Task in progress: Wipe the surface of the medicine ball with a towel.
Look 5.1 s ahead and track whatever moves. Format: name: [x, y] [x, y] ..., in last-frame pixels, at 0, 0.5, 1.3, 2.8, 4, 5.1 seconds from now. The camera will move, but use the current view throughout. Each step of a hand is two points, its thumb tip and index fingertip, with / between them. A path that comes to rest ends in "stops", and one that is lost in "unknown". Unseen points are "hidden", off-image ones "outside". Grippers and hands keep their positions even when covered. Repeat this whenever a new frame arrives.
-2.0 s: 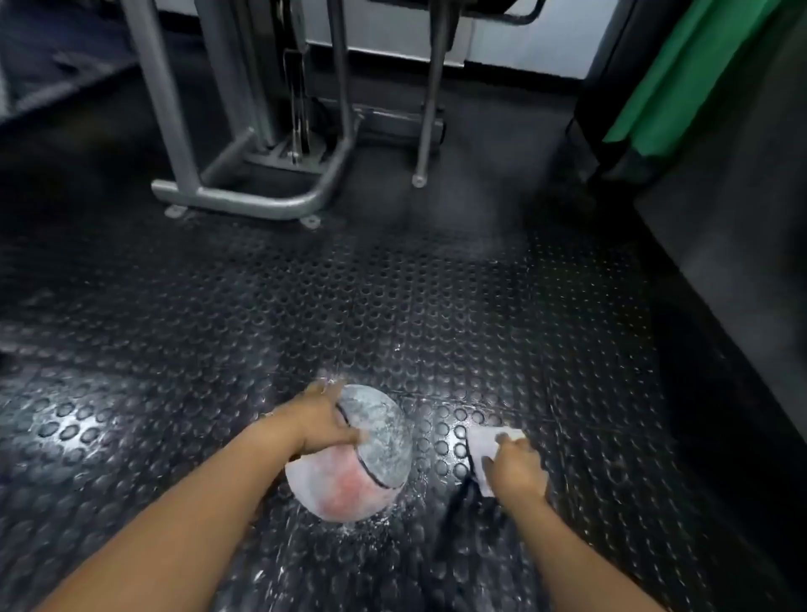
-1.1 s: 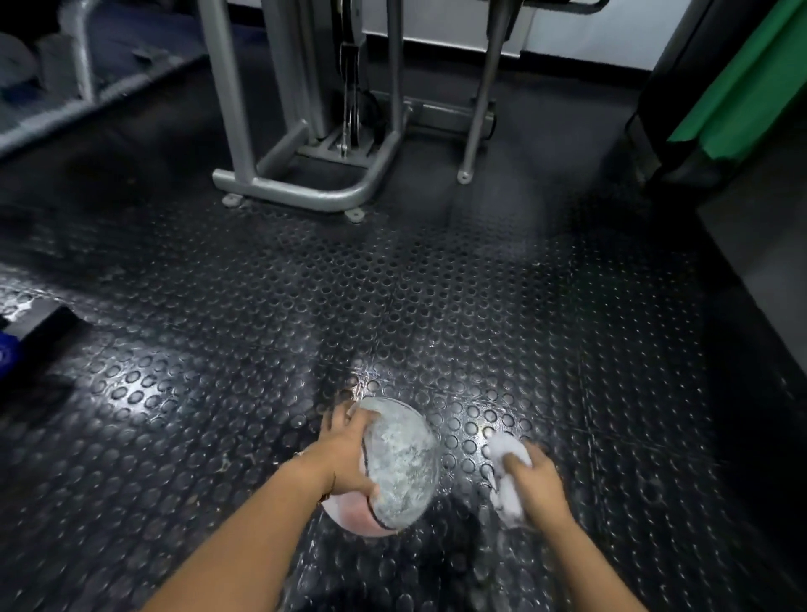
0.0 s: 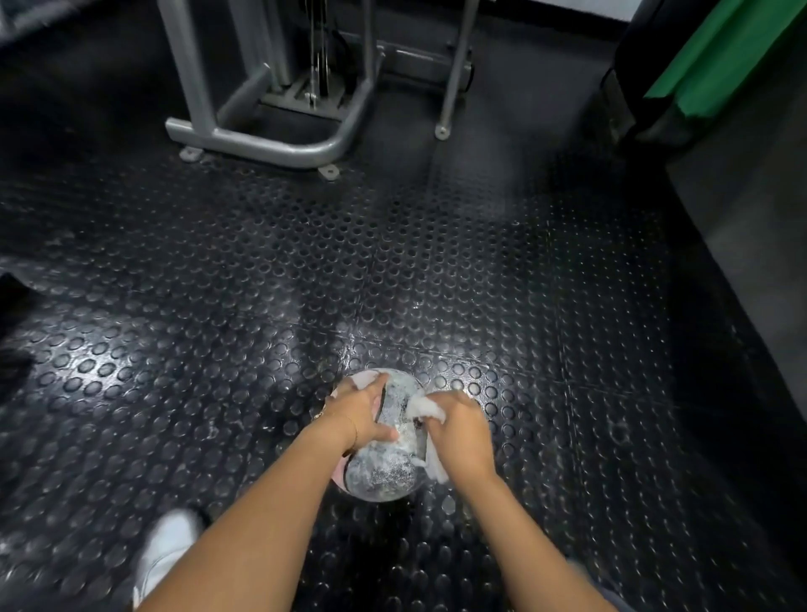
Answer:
red and black medicine ball: [380, 435] [384, 435] [395, 429] [397, 416] [387, 426] [392, 425]
small white towel: [431, 430] [439, 422] [455, 404] [441, 378] [445, 411] [436, 414]
left hand: [395, 433]/[385, 367] [405, 432]/[391, 368] [402, 434]/[407, 357] [417, 405]/[395, 344] [400, 419]/[382, 356] [413, 411]/[382, 354]
right hand: [429, 412]/[420, 399] [441, 398]/[435, 397] [443, 383]/[444, 373] [435, 359]/[423, 353] [435, 398]/[425, 378] [427, 402]/[422, 383]

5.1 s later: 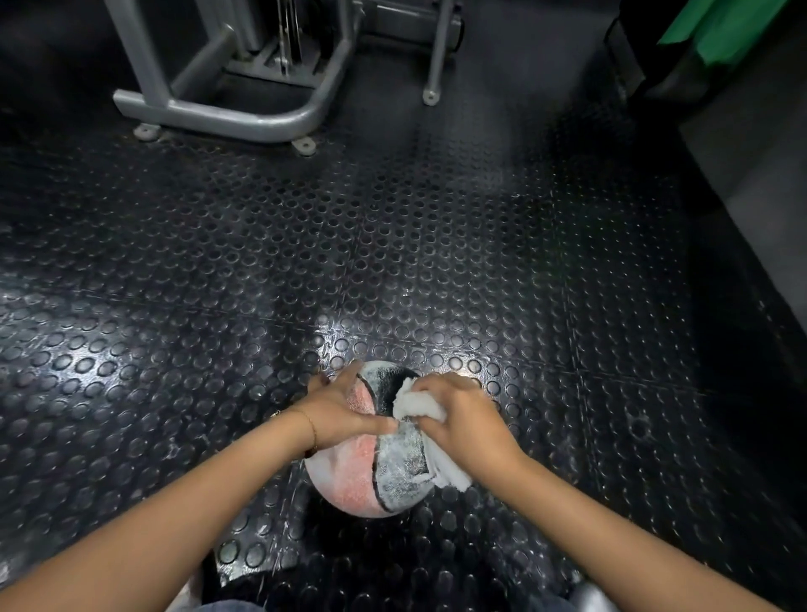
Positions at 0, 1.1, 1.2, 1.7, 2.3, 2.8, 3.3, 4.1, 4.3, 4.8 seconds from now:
small white towel: [426, 425] [442, 408] [436, 413] [415, 430] [432, 412] [424, 417] [409, 393] [406, 401] [409, 414] [403, 415]
left hand: [398, 423]/[362, 353] [401, 419]/[361, 351] [402, 415]/[359, 350] [385, 460]/[358, 362] [398, 456]/[363, 364] [394, 427]/[356, 349] [400, 426]/[364, 345] [384, 444]/[367, 352] [378, 455]/[378, 358] [405, 450]/[361, 376]
right hand: [415, 412]/[408, 388] [427, 389]/[420, 377] [421, 396]/[413, 382] [405, 416]/[392, 396] [424, 403]/[418, 373] [416, 420]/[406, 399] [413, 414]/[403, 391] [411, 433]/[404, 408] [410, 442]/[403, 416] [404, 442]/[401, 420]

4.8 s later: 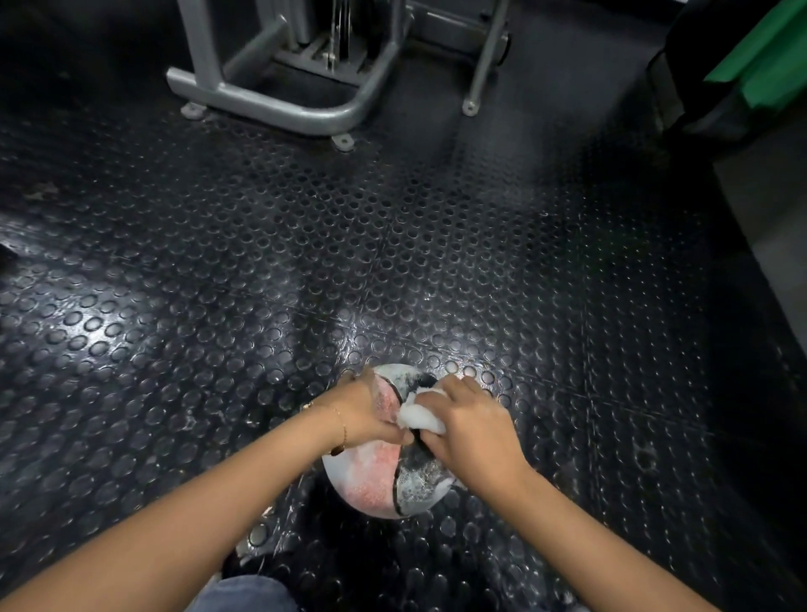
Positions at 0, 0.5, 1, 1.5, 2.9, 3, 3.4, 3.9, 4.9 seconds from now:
red and black medicine ball: [391, 442] [403, 451] [406, 458] [407, 453] [401, 462] [403, 463] [408, 464] [408, 467] [389, 444]
small white towel: [422, 416] [436, 400] [431, 435] [459, 418] [460, 440] [468, 431] [463, 428] [466, 441] [445, 419]
left hand: [422, 450]/[381, 373] [426, 458]/[392, 363] [427, 474]/[401, 371] [430, 460]/[402, 362] [416, 486]/[403, 375] [417, 490]/[406, 377] [424, 493]/[412, 378] [425, 500]/[421, 384] [412, 454]/[390, 358]
right hand: [421, 443]/[420, 421] [442, 392]/[431, 380] [438, 442]/[422, 419] [453, 405]/[434, 384] [445, 413]/[442, 416] [454, 402]/[452, 407] [455, 402]/[451, 411] [454, 415]/[446, 407] [438, 402]/[422, 386]

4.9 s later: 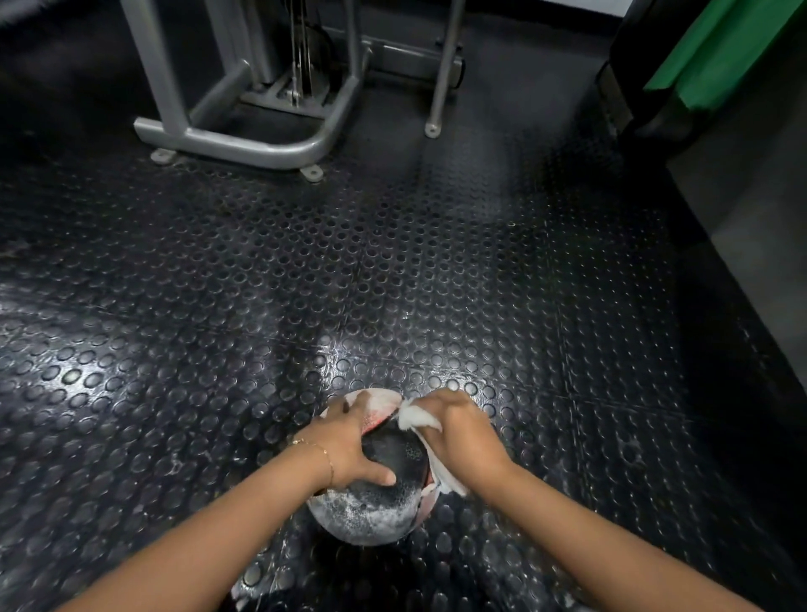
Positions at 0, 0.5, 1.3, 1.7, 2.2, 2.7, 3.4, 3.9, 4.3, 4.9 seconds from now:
red and black medicine ball: [373, 467] [365, 472] [373, 471] [373, 459] [378, 454] [379, 446] stops
small white towel: [425, 435] [405, 451] [420, 439] [422, 423] [427, 423] [419, 417] [436, 412] [439, 432] [442, 420] [419, 406]
left hand: [396, 474]/[369, 381] [383, 490]/[362, 387] [395, 485]/[370, 386] [405, 454]/[357, 376] [396, 461]/[395, 372] [400, 443]/[380, 367] [398, 434]/[373, 365] [398, 435]/[372, 366] [404, 420]/[371, 365] [387, 461]/[394, 370]
right hand: [418, 420]/[401, 405] [404, 436]/[383, 420] [411, 418]/[397, 411] [416, 408]/[402, 395] [419, 413]/[407, 410] [412, 407]/[400, 397] [425, 393]/[421, 397] [425, 414]/[416, 405] [431, 403]/[425, 402] [415, 405]/[406, 379]

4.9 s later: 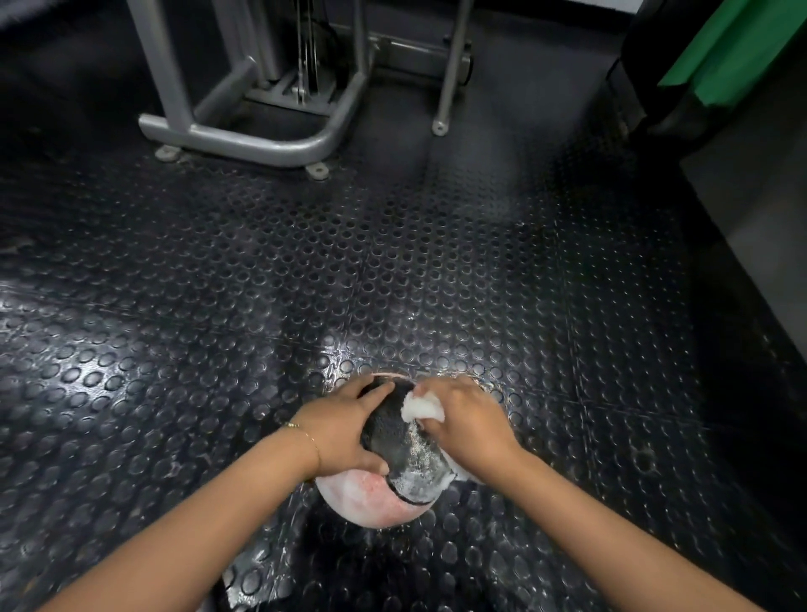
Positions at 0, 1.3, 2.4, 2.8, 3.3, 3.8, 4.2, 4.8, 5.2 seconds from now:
red and black medicine ball: [381, 450] [381, 444] [382, 438] [379, 447] [379, 465] [384, 467] [383, 466] [382, 468] [383, 455]
small white towel: [425, 411] [427, 411] [424, 421] [425, 425] [437, 435] [444, 422] [438, 420] [435, 415] [425, 406]
left hand: [391, 468]/[399, 373] [400, 448]/[389, 362] [403, 433]/[381, 353] [389, 463]/[392, 369] [375, 502]/[393, 401] [378, 504]/[400, 403] [379, 506]/[396, 403] [380, 510]/[397, 406] [401, 475]/[383, 383]
right hand: [420, 410]/[412, 382] [422, 408]/[412, 391] [425, 430]/[416, 407] [425, 423]/[413, 401] [427, 421]/[418, 410] [431, 403]/[430, 400] [419, 402]/[418, 395] [417, 400]/[414, 397] [420, 397]/[409, 387]

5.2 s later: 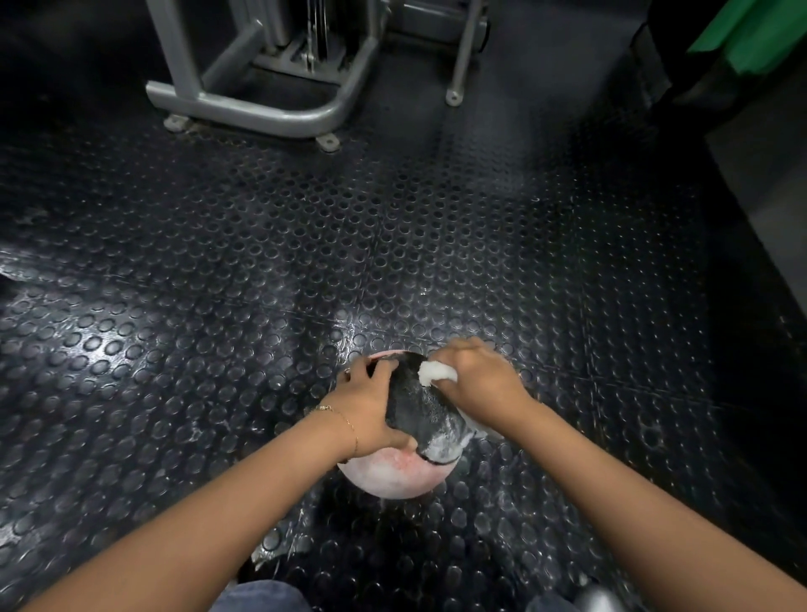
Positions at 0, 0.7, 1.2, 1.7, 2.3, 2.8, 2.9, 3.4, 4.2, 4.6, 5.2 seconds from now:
red and black medicine ball: [398, 424] [398, 419] [398, 418] [389, 424] [389, 431] [385, 423] [383, 422] [385, 415] [386, 414] [384, 415] [369, 423]
small white towel: [440, 377] [433, 379] [438, 388] [426, 396] [425, 412] [419, 419] [419, 413] [422, 414] [439, 430] [437, 407] [415, 395]
left hand: [416, 443]/[398, 355] [417, 434]/[390, 348] [419, 423]/[390, 348] [404, 437]/[375, 352] [397, 459]/[388, 358] [402, 419]/[390, 342] [400, 419]/[382, 341] [405, 401]/[373, 335] [405, 402]/[373, 338] [398, 411]/[382, 337] [383, 432]/[390, 353]
right hand: [436, 369]/[424, 359] [434, 375]/[417, 359] [443, 383]/[424, 370] [420, 397]/[413, 372] [425, 434]/[422, 394] [408, 440]/[410, 401] [410, 433]/[412, 394] [407, 424]/[418, 394] [428, 424]/[444, 400] [434, 398]/[432, 373] [412, 393]/[400, 367]

